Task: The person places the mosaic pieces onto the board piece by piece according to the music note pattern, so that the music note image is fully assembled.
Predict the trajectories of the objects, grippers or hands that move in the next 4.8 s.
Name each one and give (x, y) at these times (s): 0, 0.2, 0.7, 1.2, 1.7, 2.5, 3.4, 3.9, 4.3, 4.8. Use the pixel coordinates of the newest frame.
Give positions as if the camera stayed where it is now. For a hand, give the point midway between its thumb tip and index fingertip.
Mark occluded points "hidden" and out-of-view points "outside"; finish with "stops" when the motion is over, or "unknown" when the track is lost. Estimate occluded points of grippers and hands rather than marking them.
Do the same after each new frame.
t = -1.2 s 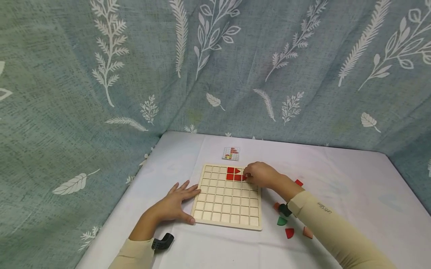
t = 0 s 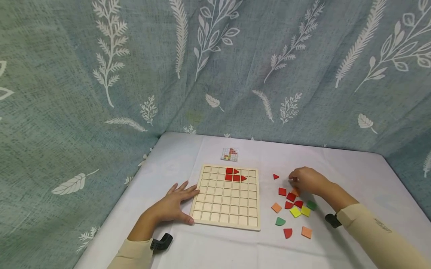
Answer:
red square tile: (296, 182) (296, 182) (296, 182) (292, 181) (290, 179) (266, 178) (240, 183) (231, 185) (229, 185) (227, 185)
right hand: (281, 183) (286, 185) (288, 185) (283, 183) (281, 184) (257, 179) (232, 184) (225, 186) (222, 186) (221, 186)

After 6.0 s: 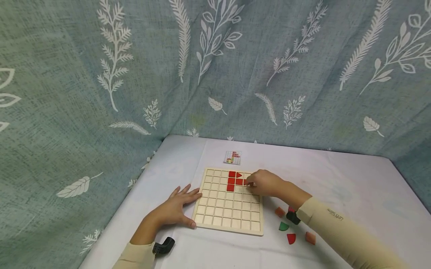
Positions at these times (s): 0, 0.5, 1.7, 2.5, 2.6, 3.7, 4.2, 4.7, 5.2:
red square tile: (285, 195) (285, 195) (276, 192) (254, 189) (252, 189) (238, 188) stops
right hand: (238, 188) (262, 188) (266, 194) (244, 191) (242, 191) (230, 191) (230, 191) (232, 191) (257, 179)

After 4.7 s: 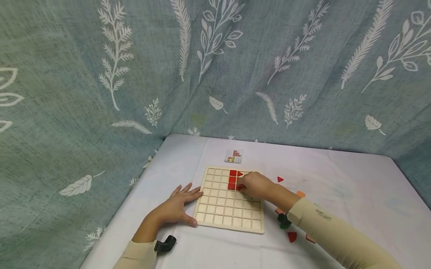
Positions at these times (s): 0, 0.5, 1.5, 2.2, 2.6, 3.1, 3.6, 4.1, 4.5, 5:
red square tile: hidden (296, 200) (296, 200) (296, 199) (292, 195) (288, 190) (276, 189) (262, 186) (254, 189) (248, 188)
right hand: (232, 190) (258, 177) (276, 184) (285, 200) (281, 197) (278, 193) (267, 190) (254, 187) (246, 189) (241, 189)

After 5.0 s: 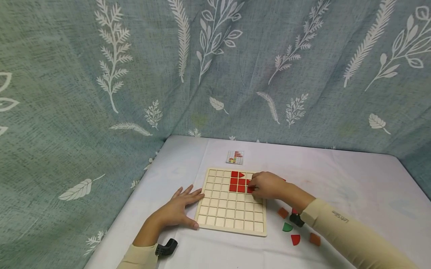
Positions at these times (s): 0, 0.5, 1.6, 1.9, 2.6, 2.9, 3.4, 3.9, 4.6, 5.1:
red triangle tile: (284, 180) (284, 180) hidden hidden (282, 180) (282, 179) (278, 180) (267, 186) (260, 188) (258, 190)
right hand: (242, 190) (239, 191) (243, 187) (260, 181) (273, 182) (272, 182) (267, 184) (256, 191) (249, 192) (249, 191)

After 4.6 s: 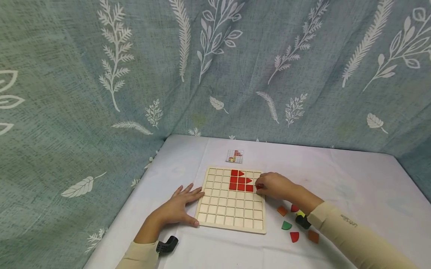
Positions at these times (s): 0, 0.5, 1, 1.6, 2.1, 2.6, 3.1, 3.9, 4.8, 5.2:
right hand: (248, 190) (249, 190) (249, 188) (251, 187) (264, 189) (273, 194) (282, 197) (298, 203) (301, 197) (297, 195)

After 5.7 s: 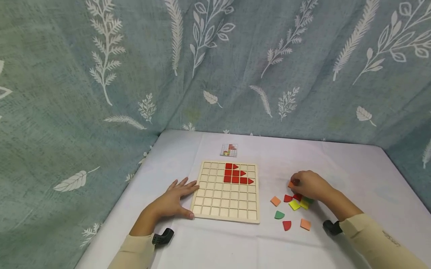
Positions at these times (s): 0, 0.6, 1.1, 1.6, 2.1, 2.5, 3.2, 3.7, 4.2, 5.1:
orange square tile: (292, 185) (277, 182) (256, 185) (241, 187) (232, 188) (228, 188) stops
right hand: (282, 187) (266, 182) (247, 185) (231, 187) (223, 188) (220, 189) (218, 189) (217, 190) (218, 191) (232, 181)

